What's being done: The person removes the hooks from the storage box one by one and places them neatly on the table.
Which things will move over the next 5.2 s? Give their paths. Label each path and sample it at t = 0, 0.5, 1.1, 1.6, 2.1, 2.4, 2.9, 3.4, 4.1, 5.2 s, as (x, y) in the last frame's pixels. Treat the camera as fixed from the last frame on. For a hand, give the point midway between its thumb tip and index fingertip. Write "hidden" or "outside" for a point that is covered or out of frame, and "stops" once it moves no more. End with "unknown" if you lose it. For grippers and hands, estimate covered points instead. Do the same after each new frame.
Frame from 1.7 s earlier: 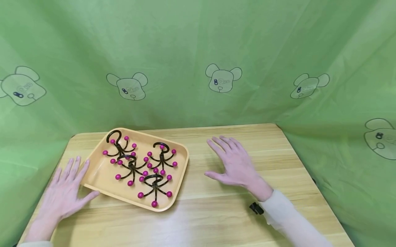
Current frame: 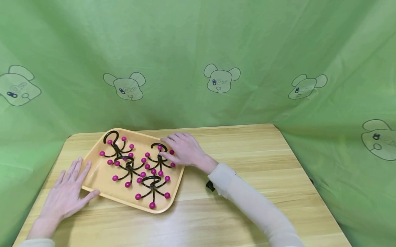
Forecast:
black hook with pink ball tips: (160, 158) (160, 158) (161, 158) (160, 153) (161, 151) (167, 148) (179, 145) (192, 142) (204, 141) (204, 143)
right hand: (171, 146) (170, 146) (169, 146) (169, 142) (171, 137) (176, 134) (188, 129) (203, 127) (214, 127) (216, 131)

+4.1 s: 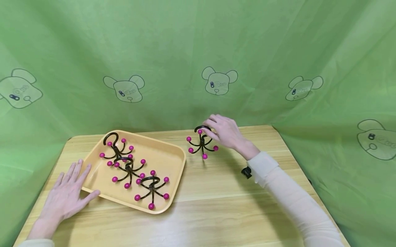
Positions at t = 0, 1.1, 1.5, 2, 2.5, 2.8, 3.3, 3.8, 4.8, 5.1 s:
right hand: (212, 128) (214, 132) (214, 131) (212, 131) (205, 137) (197, 144) (183, 158) (172, 168) (159, 181) (158, 180)

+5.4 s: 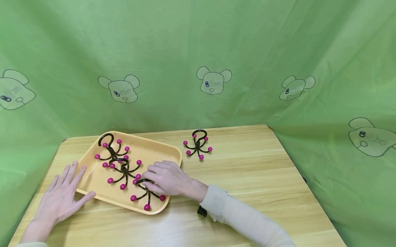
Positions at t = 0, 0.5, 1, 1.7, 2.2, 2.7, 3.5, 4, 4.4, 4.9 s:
black hook with pink ball tips: (148, 190) (150, 191) (150, 188) (155, 179) (167, 174) (187, 166) (207, 160) (218, 155) (224, 152) (229, 148)
right hand: (154, 180) (155, 180) (156, 177) (163, 166) (176, 160) (196, 153) (218, 147) (230, 143) (238, 139) (243, 136)

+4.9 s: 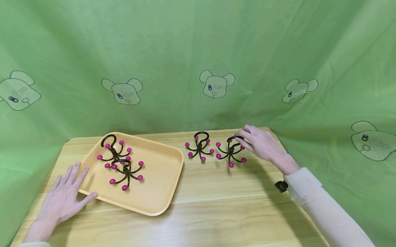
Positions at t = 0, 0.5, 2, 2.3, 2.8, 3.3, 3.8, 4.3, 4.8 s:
right hand: (246, 138) (246, 135) (246, 132) (246, 132) (241, 131) (225, 135) (203, 143) (178, 151) (158, 156)

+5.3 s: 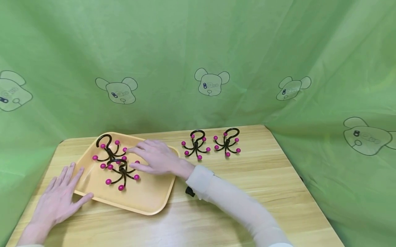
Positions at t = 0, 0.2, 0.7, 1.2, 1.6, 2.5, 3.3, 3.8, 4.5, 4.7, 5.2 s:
black hook with pink ball tips: (123, 172) (123, 172) (123, 172) (123, 172) (123, 173) (128, 173) (137, 170) (146, 168) (167, 166) (172, 165) (184, 165)
right hand: (139, 158) (135, 158) (129, 159) (126, 162) (127, 162) (131, 161) (141, 157) (152, 155) (175, 152) (181, 152) (194, 151)

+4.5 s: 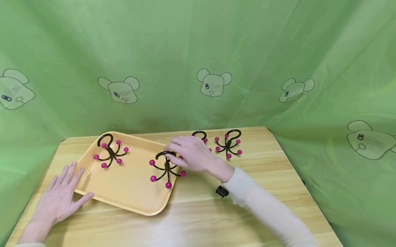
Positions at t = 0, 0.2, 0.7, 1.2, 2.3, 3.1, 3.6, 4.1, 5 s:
black hook with pink ball tips: (168, 166) (173, 166) (185, 166) (195, 170) (202, 178) stops
right hand: (176, 153) (182, 153) (195, 152) (207, 156) (215, 166) (216, 166) (205, 163) (176, 166) (141, 164)

